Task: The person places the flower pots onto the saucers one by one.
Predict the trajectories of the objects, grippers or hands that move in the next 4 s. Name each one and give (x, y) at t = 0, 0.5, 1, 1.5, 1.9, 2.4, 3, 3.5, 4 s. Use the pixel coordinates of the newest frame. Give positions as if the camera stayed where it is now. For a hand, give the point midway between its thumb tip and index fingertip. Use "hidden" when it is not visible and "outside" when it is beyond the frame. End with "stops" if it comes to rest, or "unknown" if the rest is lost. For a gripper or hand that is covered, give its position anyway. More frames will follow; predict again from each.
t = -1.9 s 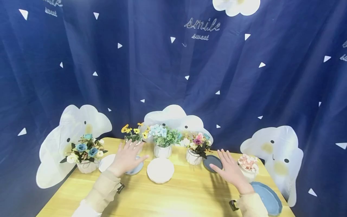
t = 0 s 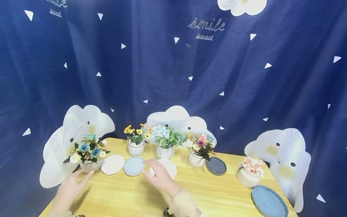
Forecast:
left hand: (86, 172) (81, 166) (86, 163) (88, 162) (88, 161) (87, 161) (87, 164) (85, 161) (94, 158)
right hand: (140, 168) (124, 174) (112, 181) (110, 183) (110, 179) (112, 176) stops

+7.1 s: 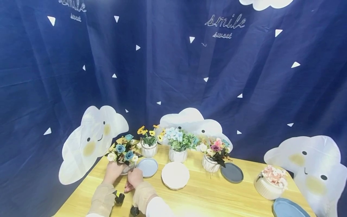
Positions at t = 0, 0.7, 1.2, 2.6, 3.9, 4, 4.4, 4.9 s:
left hand: (123, 160) (123, 162) (114, 165) (113, 175) (134, 175) stops

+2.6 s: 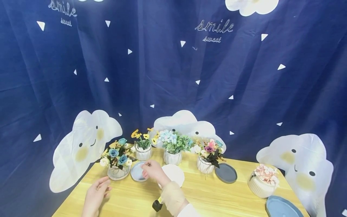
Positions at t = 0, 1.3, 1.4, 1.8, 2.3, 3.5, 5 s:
left hand: (107, 180) (129, 179) stops
right hand: (140, 169) (148, 160) (148, 160) (148, 159) (148, 155) (143, 151) (140, 150)

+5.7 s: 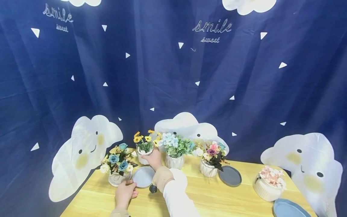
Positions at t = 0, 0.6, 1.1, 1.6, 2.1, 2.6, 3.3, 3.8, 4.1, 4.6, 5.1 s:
white pot with yellow daisies: (145, 149) (145, 148) (145, 151) (146, 156) (145, 161) (145, 165) (143, 168) stops
right hand: (145, 150) (143, 149) (143, 152) (142, 157) (142, 163) (140, 166) (139, 173) stops

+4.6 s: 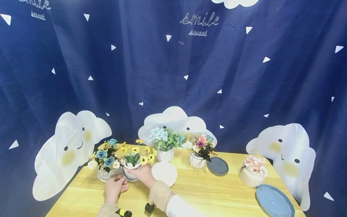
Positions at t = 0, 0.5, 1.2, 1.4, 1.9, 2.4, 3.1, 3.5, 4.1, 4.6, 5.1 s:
left hand: (121, 179) (121, 179) (121, 179) (121, 179) (122, 180) (121, 180) (128, 182) (143, 182) (148, 179) stops
right hand: (130, 167) (130, 168) (134, 169) (137, 172) (150, 171) (163, 169) (183, 169) (187, 170) (184, 170) (173, 158) (169, 152)

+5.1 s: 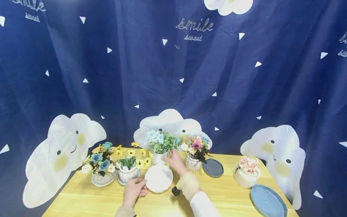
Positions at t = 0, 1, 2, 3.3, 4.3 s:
right hand: (165, 154) (159, 154) (159, 154) (158, 151) (160, 154)

